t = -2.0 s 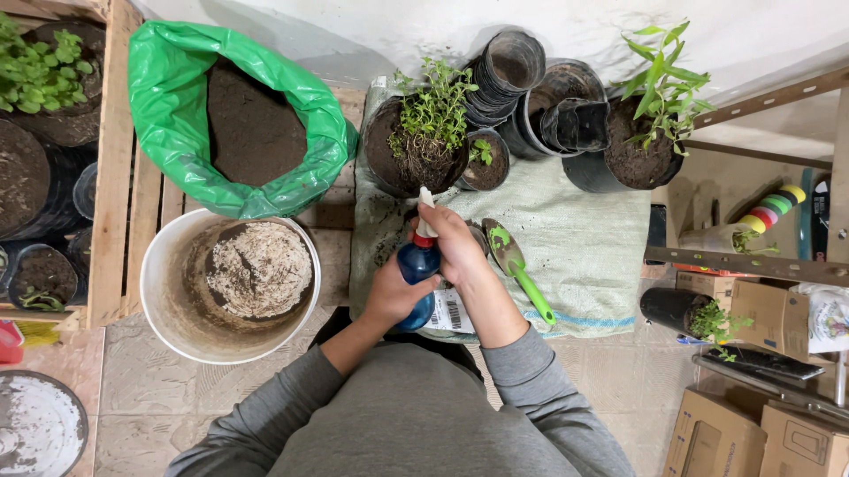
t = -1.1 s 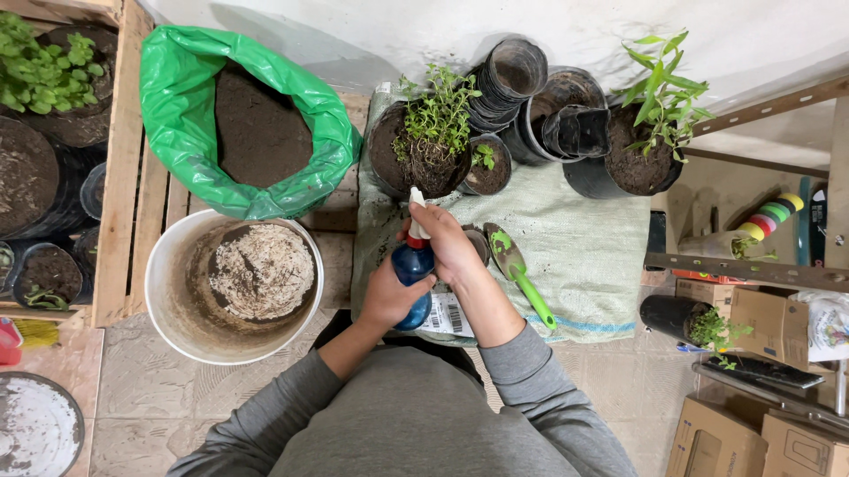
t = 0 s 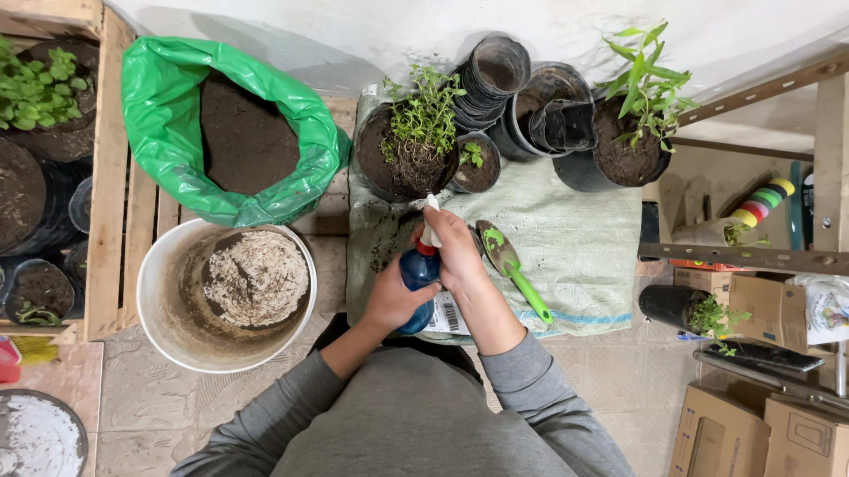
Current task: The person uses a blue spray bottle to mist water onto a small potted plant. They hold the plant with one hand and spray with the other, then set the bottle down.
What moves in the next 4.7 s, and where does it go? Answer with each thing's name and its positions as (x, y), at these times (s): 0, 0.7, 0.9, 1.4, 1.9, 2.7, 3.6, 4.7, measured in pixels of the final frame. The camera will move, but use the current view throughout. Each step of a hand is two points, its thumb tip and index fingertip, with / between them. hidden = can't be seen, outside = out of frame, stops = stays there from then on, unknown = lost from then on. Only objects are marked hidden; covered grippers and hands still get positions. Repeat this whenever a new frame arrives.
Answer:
right hand: (425, 214)/(421, 228) (433, 208)/(428, 222) (432, 209)/(427, 222) (431, 206)/(427, 222) (429, 210)/(419, 210) (417, 205)/(431, 201) (423, 205)/(431, 203) (427, 202)/(438, 204)

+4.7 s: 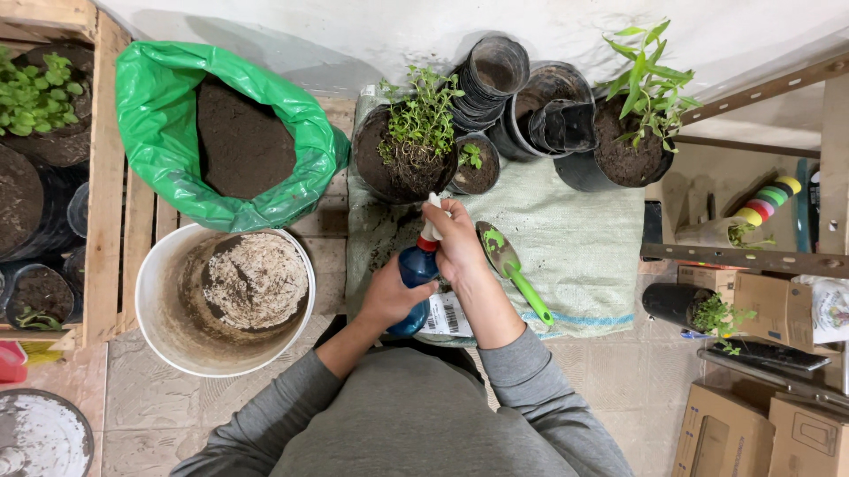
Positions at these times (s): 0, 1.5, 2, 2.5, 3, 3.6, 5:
right hand: (426, 205)/(437, 207) (419, 209)/(417, 215) (426, 206)/(422, 215) (424, 207)/(420, 217) (419, 209)/(416, 220) (416, 211)/(415, 223) (402, 218)/(400, 227)

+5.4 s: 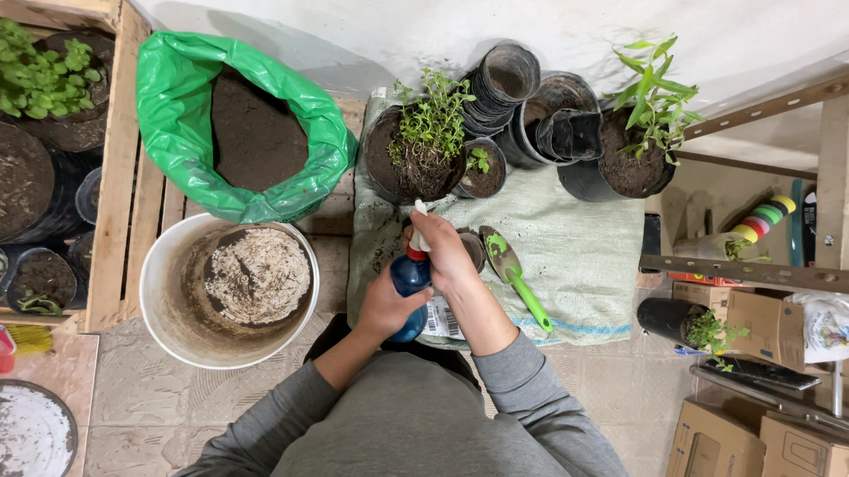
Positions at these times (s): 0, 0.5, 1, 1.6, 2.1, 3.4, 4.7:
right hand: (413, 217)/(411, 229) (429, 217)/(423, 226) (438, 208)/(433, 219) (433, 210)/(430, 220) (421, 214)/(418, 223) (422, 217)/(421, 226) (443, 225)/(437, 210)

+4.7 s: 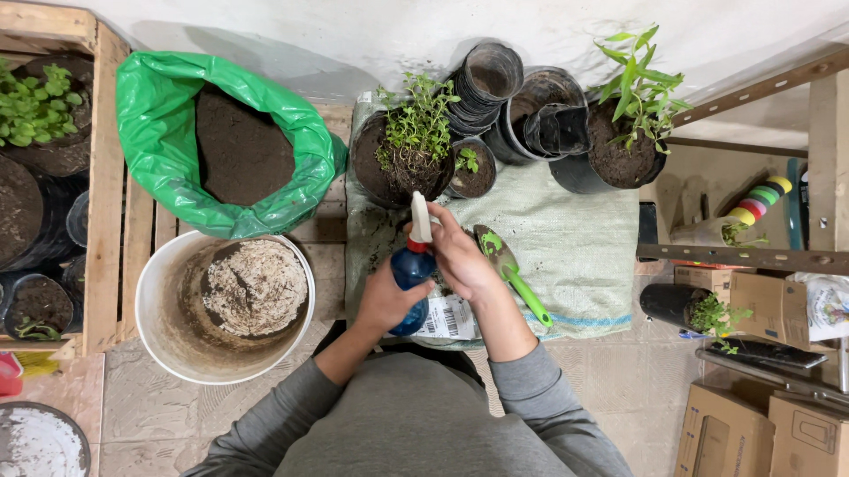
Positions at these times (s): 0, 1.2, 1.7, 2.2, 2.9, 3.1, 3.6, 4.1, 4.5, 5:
blue spray bottle: (413, 268) (492, 275) (483, 274) (471, 286) (433, 280) (429, 269) stops
left hand: (436, 285)/(411, 264) (418, 156)/(408, 122) (417, 144)/(418, 117) (383, 123)/(392, 92) (412, 203)/(402, 194) (448, 292)/(415, 248) (448, 285)/(424, 262) (449, 281)/(426, 256) (449, 282)/(428, 254) (449, 284)/(424, 263)
right hand: (435, 226)/(428, 211) (497, 255)/(501, 242) (488, 251)/(492, 238) (469, 257)/(487, 234) (430, 233)/(432, 222) (434, 216)/(432, 216) (444, 216)/(418, 209) (426, 203)/(427, 211) stops

